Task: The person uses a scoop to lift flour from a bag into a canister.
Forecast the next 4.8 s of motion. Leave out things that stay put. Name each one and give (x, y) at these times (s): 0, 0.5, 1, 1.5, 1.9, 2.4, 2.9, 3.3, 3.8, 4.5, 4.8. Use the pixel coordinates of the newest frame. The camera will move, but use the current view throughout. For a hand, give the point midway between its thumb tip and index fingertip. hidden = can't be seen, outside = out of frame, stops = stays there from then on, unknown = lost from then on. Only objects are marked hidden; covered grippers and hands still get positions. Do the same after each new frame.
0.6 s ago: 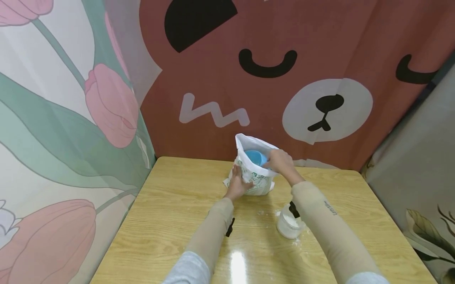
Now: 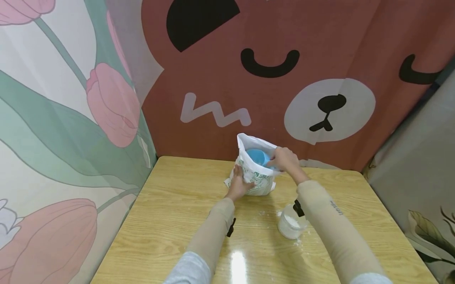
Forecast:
blue plastic scoop: (261, 158) (263, 156) (265, 157) (267, 157) (270, 157) (272, 157) (275, 157) (279, 156) (287, 157) (304, 165) (309, 170)
right hand: (272, 167) (276, 164) (277, 161) (281, 161) (285, 162) (288, 163) (292, 163) (297, 163) (308, 165) (325, 175) (331, 179)

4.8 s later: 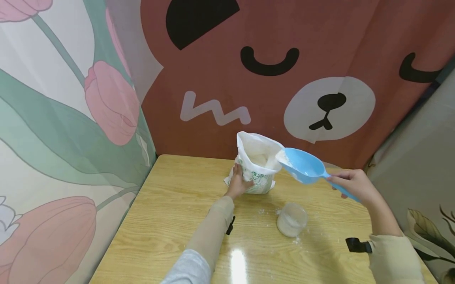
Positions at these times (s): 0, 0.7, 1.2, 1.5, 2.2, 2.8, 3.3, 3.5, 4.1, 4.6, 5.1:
blue plastic scoop: (309, 168) (319, 180) (329, 198) (330, 203) (323, 211) (321, 210) (320, 209) (320, 209) (318, 209) stops
right hand: (330, 177) (341, 193) (353, 210) (354, 216) (346, 220) (340, 219) stops

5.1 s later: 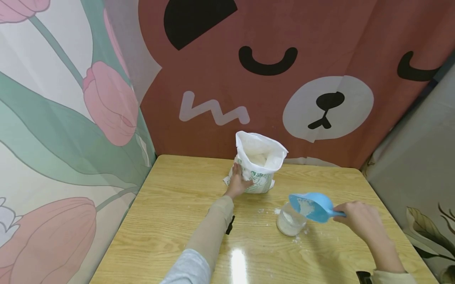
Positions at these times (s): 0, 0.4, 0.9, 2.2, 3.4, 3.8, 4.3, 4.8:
blue plastic scoop: (316, 207) (315, 207) (314, 206) (314, 194) (309, 165) (303, 157) (289, 154) (280, 150)
right hand: (336, 218) (336, 219) (334, 220) (336, 208) (330, 180) (324, 173) (309, 167) (300, 162)

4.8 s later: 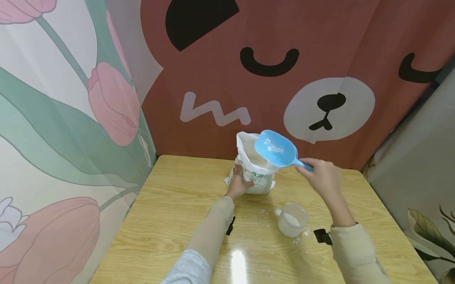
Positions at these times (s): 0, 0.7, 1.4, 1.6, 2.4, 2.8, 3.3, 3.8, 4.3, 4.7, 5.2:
blue plastic scoop: (281, 151) (272, 153) (266, 151) (264, 149) (261, 146) (259, 146) (259, 148) (258, 149) (258, 152) (258, 154) (261, 158)
right hand: (301, 164) (288, 160) (284, 157) (280, 156) (271, 153) (269, 155) (270, 157) (268, 159) (268, 162) (268, 163) (271, 166)

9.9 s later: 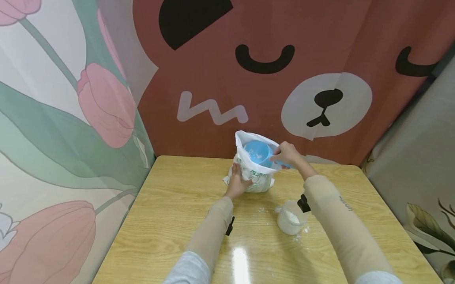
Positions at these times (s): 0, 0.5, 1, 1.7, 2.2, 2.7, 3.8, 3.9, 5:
blue plastic scoop: (262, 154) (263, 153) (266, 154) (267, 155) (270, 155) (273, 155) (291, 156) (293, 158) (313, 183)
right hand: (274, 162) (274, 160) (278, 159) (281, 162) (284, 162) (287, 162) (308, 168) (310, 169) (334, 198)

